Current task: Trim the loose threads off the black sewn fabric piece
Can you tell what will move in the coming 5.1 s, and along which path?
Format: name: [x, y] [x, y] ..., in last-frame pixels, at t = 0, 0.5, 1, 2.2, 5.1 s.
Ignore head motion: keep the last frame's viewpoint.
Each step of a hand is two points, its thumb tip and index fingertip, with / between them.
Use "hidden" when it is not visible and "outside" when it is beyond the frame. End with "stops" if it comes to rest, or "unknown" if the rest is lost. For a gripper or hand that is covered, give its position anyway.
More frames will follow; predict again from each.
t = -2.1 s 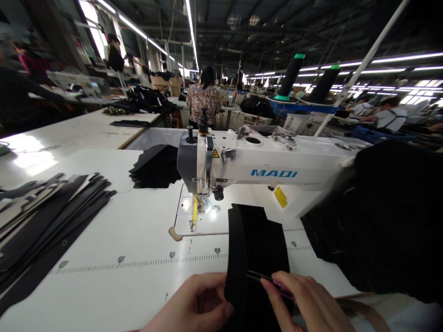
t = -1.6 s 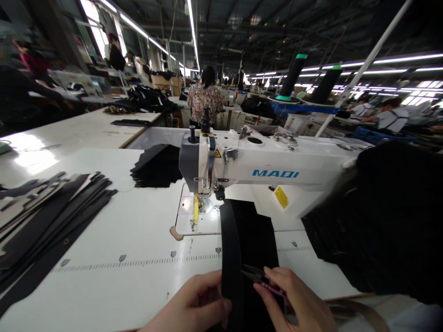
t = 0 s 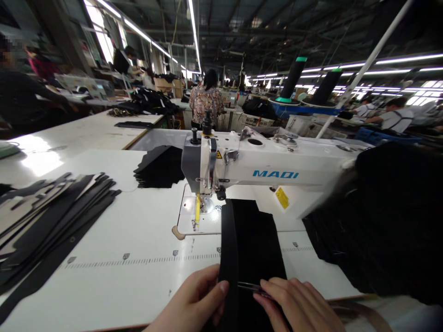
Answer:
black sewn fabric piece: [251, 263] [253, 263] [254, 265] [252, 270] [250, 274]
purple-handled thread snips: hidden [263, 290] [280, 295] [267, 284] hidden
left hand: [237, 279]/[229, 296] [239, 280]/[240, 305] [233, 282]/[228, 307] [234, 284]/[238, 266] [228, 277]/[230, 259]

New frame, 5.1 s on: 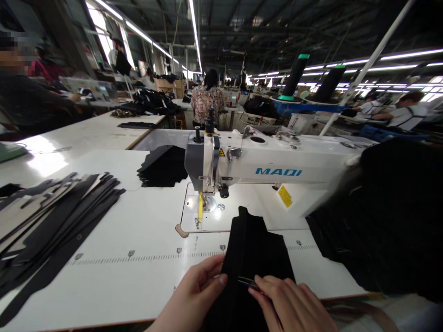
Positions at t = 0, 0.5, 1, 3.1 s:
black sewn fabric piece: [253, 271] [255, 271] [253, 268] [242, 282]
left hand: [232, 274]/[234, 256] [231, 274]/[234, 257] [234, 276]/[236, 258] [239, 283]/[246, 267]

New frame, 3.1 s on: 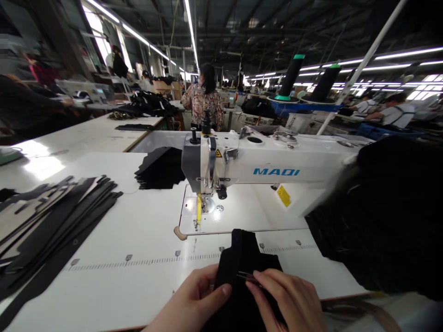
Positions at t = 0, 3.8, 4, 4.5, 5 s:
black sewn fabric piece: [242, 284] [242, 292] [251, 290] [246, 289] [246, 289]
purple-handled thread snips: [257, 280] [279, 313] [328, 326] [267, 283] [280, 305]
left hand: [238, 286]/[246, 269] [234, 270]/[225, 300] [232, 267]/[219, 297] [236, 270]/[231, 296] [236, 286]/[238, 272]
right hand: [256, 282]/[254, 275] [261, 312]/[265, 319] [253, 317]/[263, 300] [253, 299]/[255, 274] [262, 280]/[259, 264]

